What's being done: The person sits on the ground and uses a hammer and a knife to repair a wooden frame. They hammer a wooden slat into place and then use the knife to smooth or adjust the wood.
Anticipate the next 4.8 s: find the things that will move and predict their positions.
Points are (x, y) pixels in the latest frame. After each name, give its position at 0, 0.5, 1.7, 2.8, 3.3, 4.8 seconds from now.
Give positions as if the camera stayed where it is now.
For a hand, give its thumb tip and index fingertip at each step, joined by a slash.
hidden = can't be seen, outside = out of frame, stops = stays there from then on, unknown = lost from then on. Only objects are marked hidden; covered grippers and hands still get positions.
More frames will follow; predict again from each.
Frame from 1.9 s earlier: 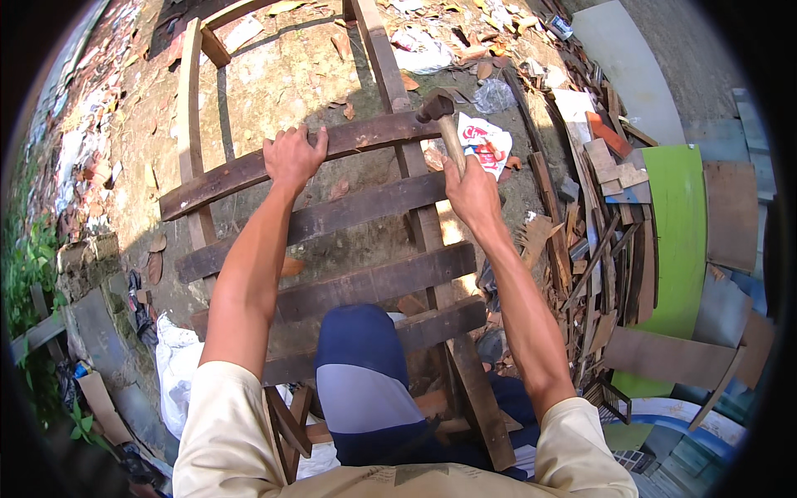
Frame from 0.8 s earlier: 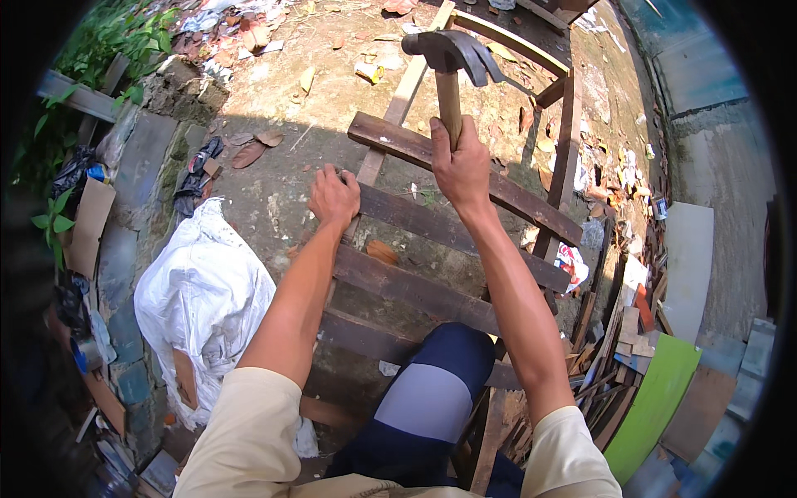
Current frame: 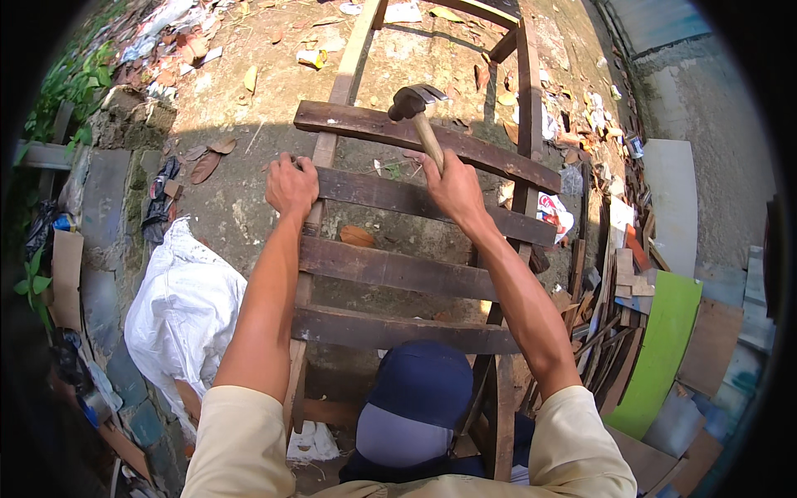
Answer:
claw hammer with wooden handle: (422, 124) (569, 197) (553, 250) (554, 258) (472, 238) (525, 339)
left hand: (303, 159)/(292, 162) (305, 153)/(292, 155) (454, 213)/(472, 179) (426, 215)/(441, 172) (278, 264)/(304, 208) (465, 288)/(483, 256)
right hand: (429, 159)/(445, 171) (561, 211)/(561, 228) (542, 269)/(543, 277) (538, 276)/(536, 287) (469, 272)/(477, 276) (544, 333)/(552, 331)

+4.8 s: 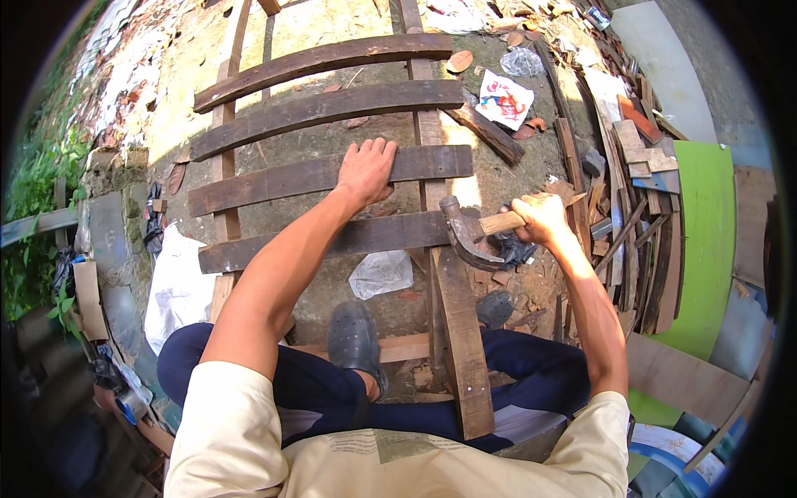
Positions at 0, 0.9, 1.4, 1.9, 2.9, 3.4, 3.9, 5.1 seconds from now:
claw hammer with wooden handle: (488, 227) (469, 216) (460, 233) (445, 193) (449, 201) (465, 216) (448, 201) (319, 131)
left hand: (387, 186)/(391, 145) (385, 185)/(389, 146) (384, 187)/(392, 147) (364, 184)/(365, 143) (367, 186)/(367, 145) (365, 185)/(364, 145) (370, 186)/(366, 143) (221, 213)/(227, 174)
right hand: (512, 213)/(521, 208) (508, 211)/(509, 203) (493, 203)/(495, 196) (488, 185)/(490, 181) (488, 190)/(488, 180) (493, 196)/(495, 187) (485, 197)/(486, 189) (328, 156)/(354, 147)

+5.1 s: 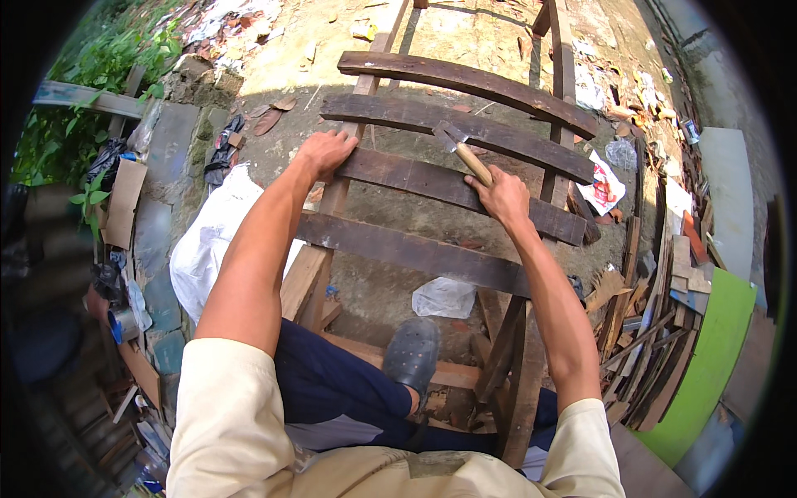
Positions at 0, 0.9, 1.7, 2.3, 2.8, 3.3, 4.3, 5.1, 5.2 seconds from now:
claw hammer with wooden handle: (463, 152) (455, 158) (577, 192) (563, 185) (561, 186) (564, 187) (555, 196) stops
left hand: (324, 180)/(347, 145) (323, 169)/(344, 146) (413, 185)/(377, 152) (499, 166)/(479, 117) (500, 176)/(477, 121) (498, 141)/(481, 112) (525, 109)/(520, 106) (550, 135)/(550, 106) unknown
right hand: (465, 179)/(487, 181) (461, 184)/(485, 186) (559, 208)/(570, 207) (552, 212)/(565, 213) stops

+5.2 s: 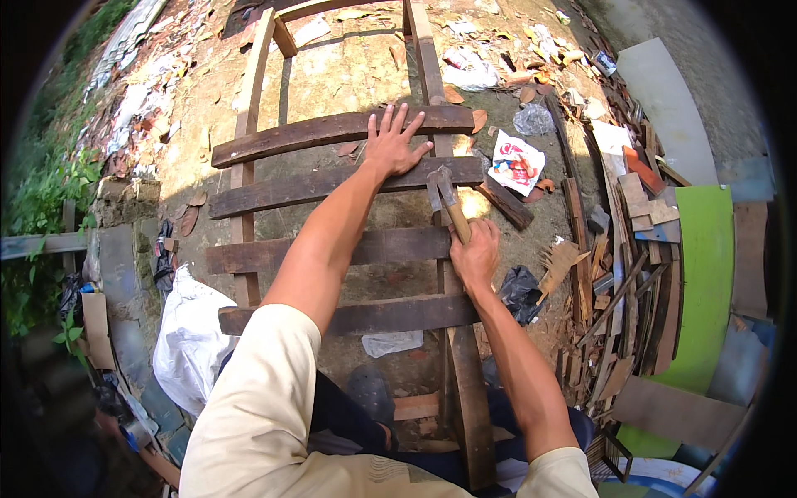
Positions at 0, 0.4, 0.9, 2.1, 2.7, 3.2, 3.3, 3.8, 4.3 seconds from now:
claw hammer with wooden handle: (452, 204) (448, 209) (450, 210) (533, 399) (491, 443) (496, 445) (497, 449) (526, 480) (554, 441)
right hand: (452, 230)/(465, 227) (453, 234)/(463, 230) (454, 236)/(464, 233) (516, 409)/(512, 421) (474, 453)/(470, 459) (476, 458)/(471, 462) (477, 462)/(472, 465) (507, 491)/outside (538, 463)/(536, 471)

